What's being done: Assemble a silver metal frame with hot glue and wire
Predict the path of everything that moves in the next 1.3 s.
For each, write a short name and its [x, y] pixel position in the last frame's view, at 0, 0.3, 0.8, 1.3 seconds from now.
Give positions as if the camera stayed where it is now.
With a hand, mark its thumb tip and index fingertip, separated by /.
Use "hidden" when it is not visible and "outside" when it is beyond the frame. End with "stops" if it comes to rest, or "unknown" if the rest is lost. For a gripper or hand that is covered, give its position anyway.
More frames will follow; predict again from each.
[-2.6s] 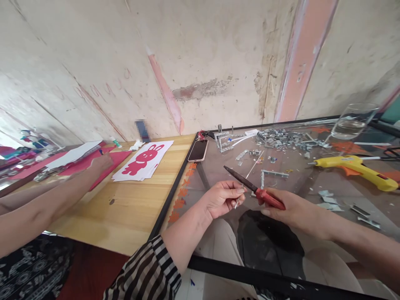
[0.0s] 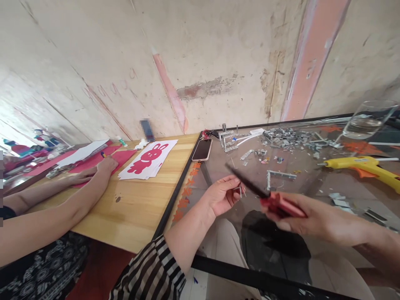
red-handled pliers: hidden [275, 179] [268, 188] [266, 189]
small silver metal frame piece: [241, 190] [250, 195] [256, 198] [255, 201]
left hand: [241, 180]/[241, 178] [249, 185]/[248, 185] [256, 190]/[256, 189] [256, 192]/[254, 191]

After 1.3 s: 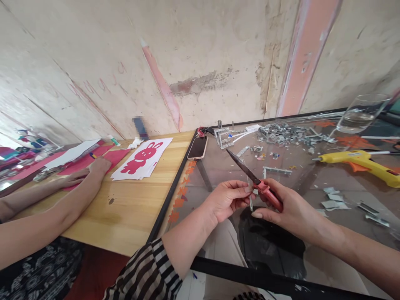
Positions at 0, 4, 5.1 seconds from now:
red-handled pliers: [262, 187] hidden [260, 196]
small silver metal frame piece: [251, 198] [239, 204] [237, 199]
left hand: [252, 189]/[250, 189] [244, 199]/[246, 198] [244, 198]/[243, 198]

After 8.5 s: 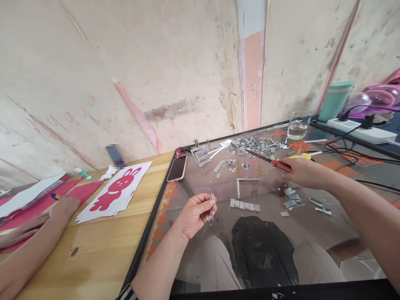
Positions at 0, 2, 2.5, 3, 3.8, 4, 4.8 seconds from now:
small silver metal frame piece: [212, 208] [209, 204] [209, 204] [210, 206] [209, 206] [210, 206] [232, 198]
short thin wire: hidden hidden hidden hidden hidden [270, 135] [239, 201]
left hand: [215, 200]/[215, 202] [212, 199]/[211, 199] [213, 200]/[213, 200] [213, 199]/[213, 200] [212, 198]/[212, 200] [212, 199]/[212, 200] [234, 184]/[231, 185]

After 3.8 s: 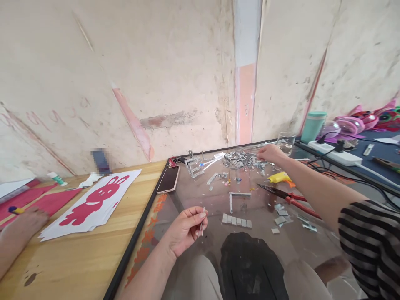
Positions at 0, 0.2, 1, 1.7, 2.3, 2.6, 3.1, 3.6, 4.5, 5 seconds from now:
small silver metal frame piece: [202, 222] [203, 221] [227, 213] [231, 209] [231, 209] [233, 209] [237, 214] [239, 212] stops
short thin wire: hidden [261, 151] [233, 217] [233, 219] hidden hidden hidden hidden hidden hidden
left hand: [206, 213]/[205, 215] [206, 213]/[205, 215] [229, 199]/[225, 200] [234, 204]/[234, 203] [233, 204]/[232, 206] [236, 205]/[234, 209] [244, 215]/[241, 218] [243, 215]/[241, 215] [242, 212]/[240, 211] [243, 210]/[242, 209]
right hand: [256, 156]/[257, 154] [257, 151]/[258, 150] [231, 215]/[233, 222] [235, 219]/[236, 226] [234, 223]/[238, 223] [234, 220]/[235, 215] [237, 203]/[241, 211] [241, 196]/[242, 206] [237, 199]/[240, 205] [237, 201]/[241, 205]

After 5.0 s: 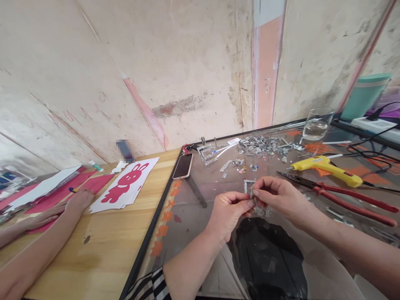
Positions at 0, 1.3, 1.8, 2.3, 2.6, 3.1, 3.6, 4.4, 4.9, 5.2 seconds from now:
small silver metal frame piece: [251, 199] [246, 194] [246, 195] [246, 192] [246, 191] [245, 191] [246, 191] [250, 199] [252, 205] [253, 204]
short thin wire: hidden [254, 185] [248, 191] [250, 176] [249, 178] [250, 180] [250, 183] [254, 198] [254, 195] [254, 193]
left hand: [258, 200]/[257, 199] [248, 195]/[247, 194] [249, 195]/[247, 194] [249, 196]/[249, 195] [250, 196]/[250, 195] [249, 197]/[250, 195] [249, 197]/[249, 197] [253, 201]/[252, 202] [256, 205]/[254, 205] [256, 204]/[255, 205]
right hand: [251, 190]/[256, 194] [258, 179]/[259, 185] [249, 191]/[252, 195] [255, 183]/[252, 186] [255, 186]/[250, 185] [256, 187]/[251, 186] [257, 189]/[251, 190] [261, 198]/[253, 203] [256, 203]/[258, 204] [255, 204]/[258, 195]

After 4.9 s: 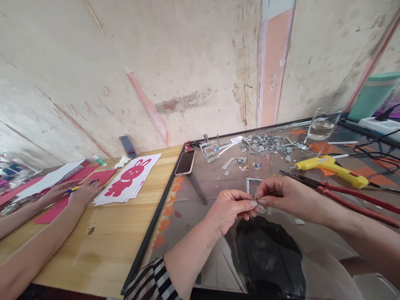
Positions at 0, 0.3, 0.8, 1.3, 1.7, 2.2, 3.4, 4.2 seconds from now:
small silver metal frame piece: [255, 203] [256, 201] [255, 199] [248, 191] [251, 192] [253, 197] [243, 188] [248, 194]
left hand: [259, 202]/[257, 203] [259, 202]/[257, 203] [258, 199]/[258, 203] [249, 190]/[250, 193] [254, 195]/[254, 198] [257, 197]/[258, 202] [246, 188]/[247, 191] [249, 190]/[250, 193]
right hand: [259, 200]/[261, 202] [258, 201]/[261, 193] [257, 200]/[261, 192] [259, 184]/[261, 195] [255, 190]/[254, 191] [254, 191]/[254, 194] [257, 192]/[251, 179] [259, 193]/[253, 194]

